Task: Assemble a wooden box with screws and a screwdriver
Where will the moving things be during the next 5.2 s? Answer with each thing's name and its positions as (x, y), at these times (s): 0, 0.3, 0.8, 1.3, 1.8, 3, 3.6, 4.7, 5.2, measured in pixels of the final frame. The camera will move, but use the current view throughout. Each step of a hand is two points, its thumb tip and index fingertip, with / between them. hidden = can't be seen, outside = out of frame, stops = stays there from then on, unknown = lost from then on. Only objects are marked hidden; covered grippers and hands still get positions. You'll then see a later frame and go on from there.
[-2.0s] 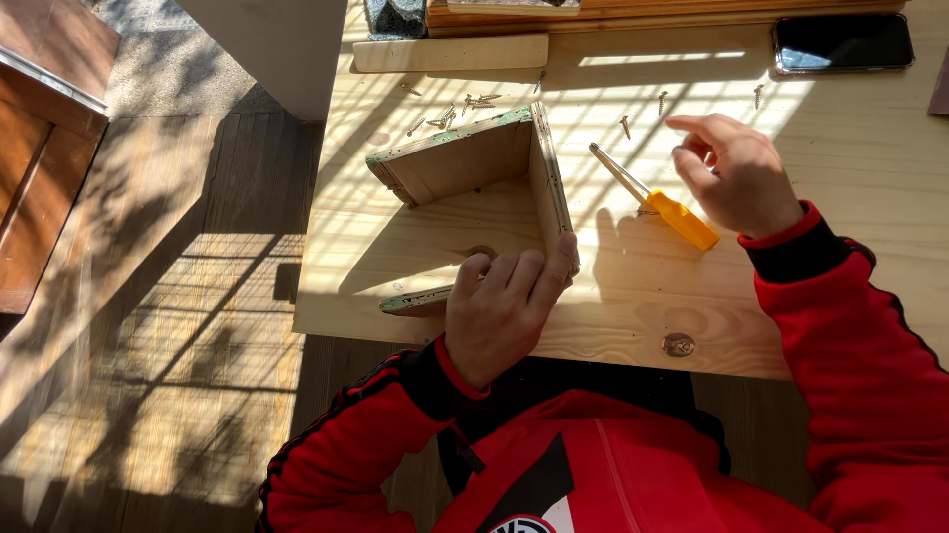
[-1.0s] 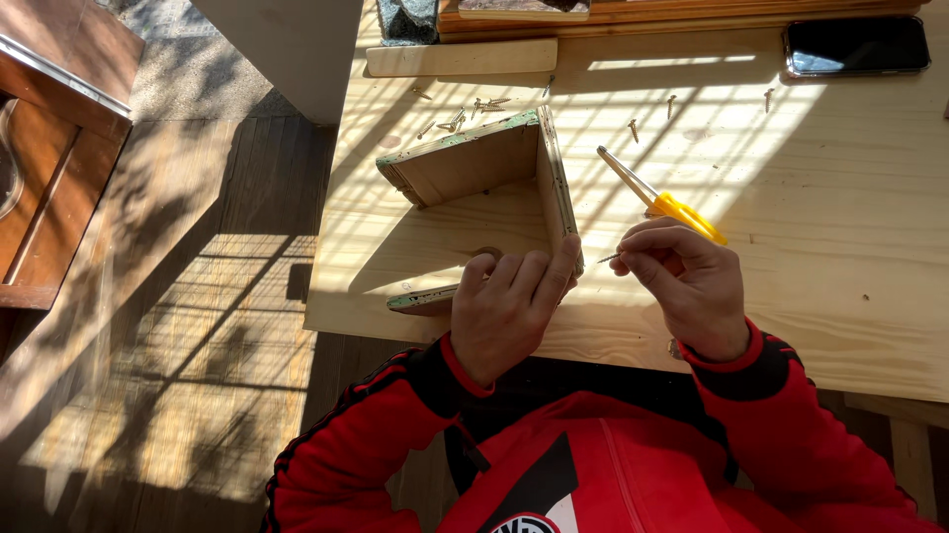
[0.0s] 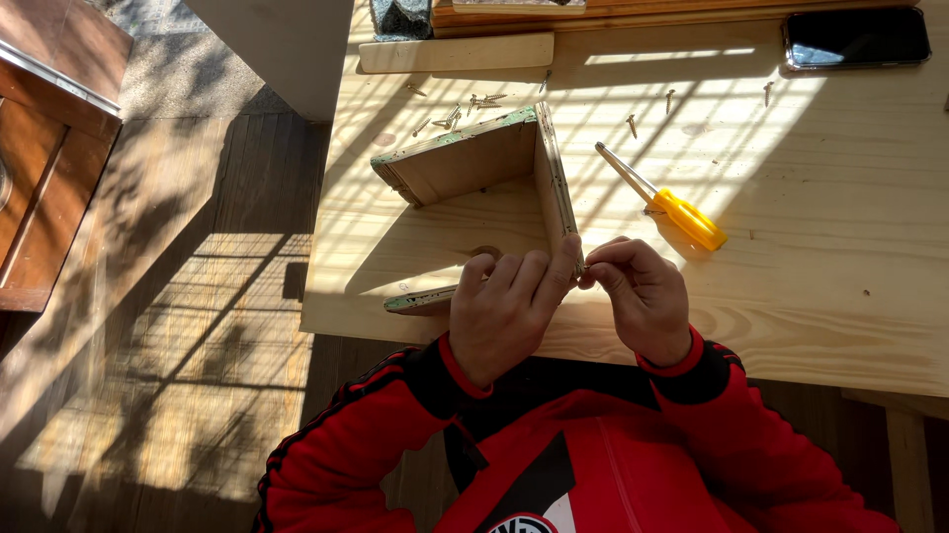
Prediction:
yellow-handled screwdriver: (661, 198) (661, 198) (661, 198) (661, 198) (706, 247) (699, 243) stops
right hand: (596, 264)/(590, 267) (605, 253)/(585, 285) (594, 259)/(588, 290) (675, 252)/(706, 198) (765, 256)/(756, 230) (774, 248)/(765, 224) (778, 223)/(766, 215) (771, 234)/(768, 218) (770, 235)/(758, 221)

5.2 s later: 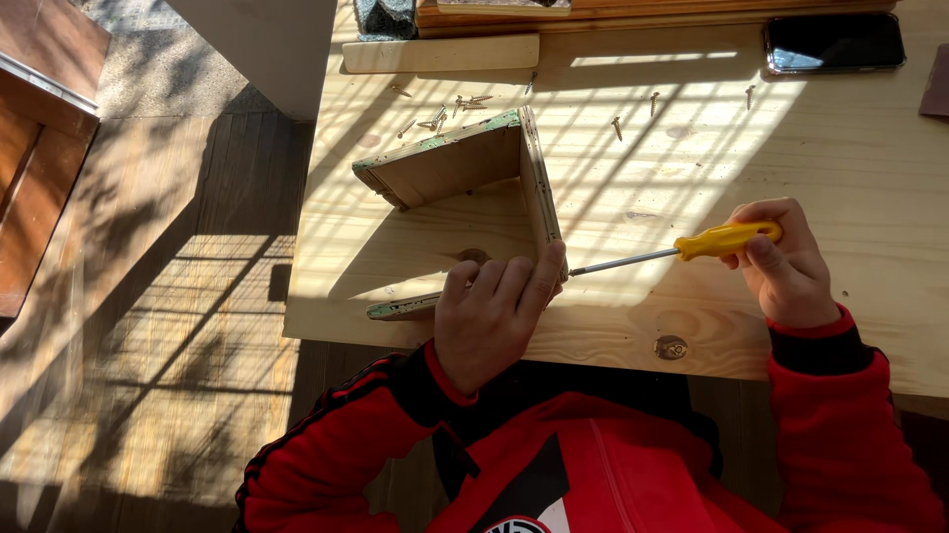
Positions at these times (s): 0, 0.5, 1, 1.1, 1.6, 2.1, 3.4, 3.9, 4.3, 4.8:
yellow-handled screwdriver: (682, 249) (683, 253) (680, 249) (682, 252) (678, 257) (681, 252) (681, 265) (681, 243) (675, 234) (669, 230)
left hand: (554, 271)/(557, 241) (557, 271)/(556, 241) (555, 272)/(555, 240) (554, 274)/(556, 242) (555, 273)/(555, 241) (556, 274)/(556, 242) (556, 269)/(557, 241) (559, 281)/(546, 243) (511, 288)/(470, 252) (413, 308)/(419, 292)
right hand: (755, 236)/(743, 222) (771, 237)/(744, 236) (759, 247)/(760, 216) (758, 242)/(752, 225) (763, 245)/(737, 245) (735, 251)/(756, 221) (696, 277)/(723, 246) (695, 255)/(712, 236) (688, 242)/(709, 227) (618, 144)/(612, 103)

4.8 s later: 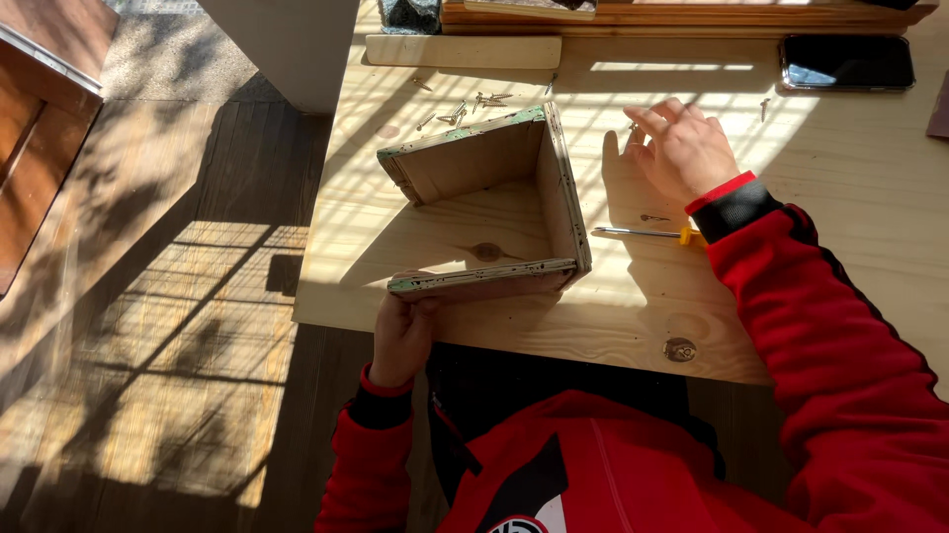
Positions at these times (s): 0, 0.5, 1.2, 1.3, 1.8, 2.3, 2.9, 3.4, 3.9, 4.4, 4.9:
small metal screw: (633, 129) (614, 188) (588, 271) (588, 271) (587, 265) hidden hidden hidden hidden hidden hidden
left hand: (428, 295)/(433, 280) (433, 299)/(433, 292) (455, 304)/(440, 287) (456, 303)/(448, 290) (459, 299)/(448, 288) (462, 302)/(447, 290) (460, 298)/(455, 292) (460, 302)/(440, 293) stops
right hand: (634, 146)/(630, 107) (630, 162)/(619, 149) (595, 269)/(587, 263) (593, 269)/(585, 264) (585, 255)/(578, 268) (589, 257)/(582, 283) (590, 256)/(588, 275) (589, 250)/(584, 276) (588, 251)/(580, 276) (586, 252)/(583, 276) (587, 251)/(588, 288)

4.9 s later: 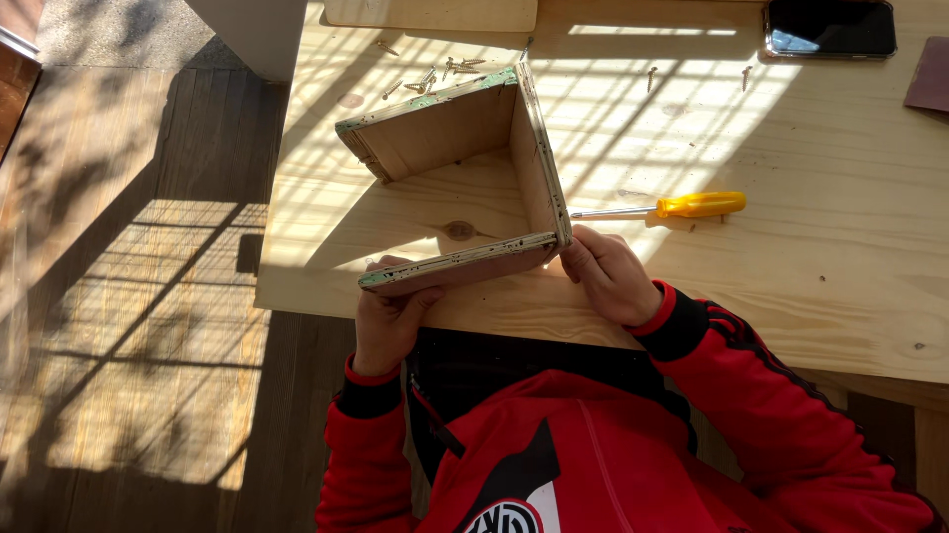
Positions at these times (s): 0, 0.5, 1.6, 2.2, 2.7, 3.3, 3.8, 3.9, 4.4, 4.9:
yellow-handled screwdriver: (661, 207) (667, 205) (655, 227) (654, 230) (657, 233) (660, 225) stops
right hand: (568, 232)/(569, 271) (687, 221)/(683, 200) (677, 226)/(661, 217) (672, 231)/(661, 222) (712, 224)/(715, 221) (730, 198)/(710, 203) (730, 206)/(719, 202) (733, 207)/(720, 207) (718, 213)/(718, 209) (723, 192)/(719, 206)

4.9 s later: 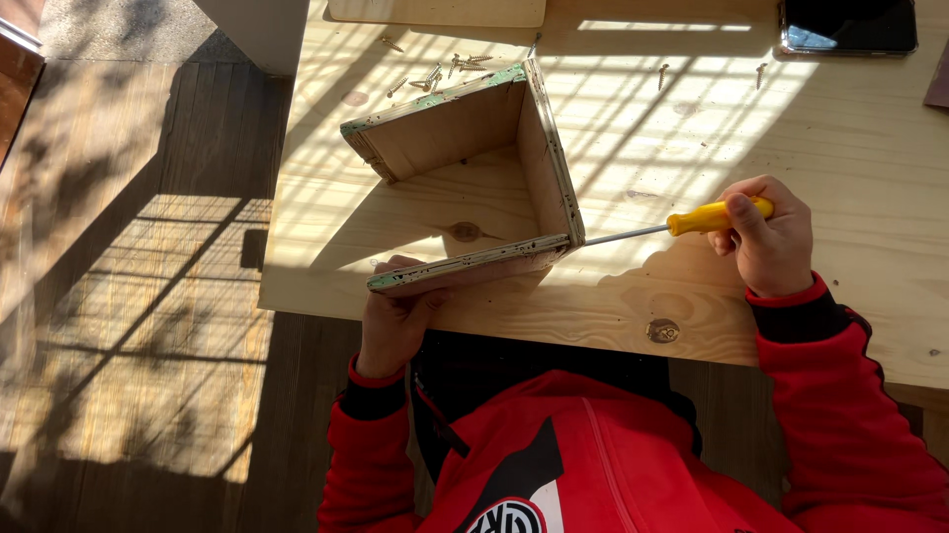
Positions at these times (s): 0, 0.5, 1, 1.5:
right hand: (735, 193)/(730, 206) (719, 196)/(720, 215) stops

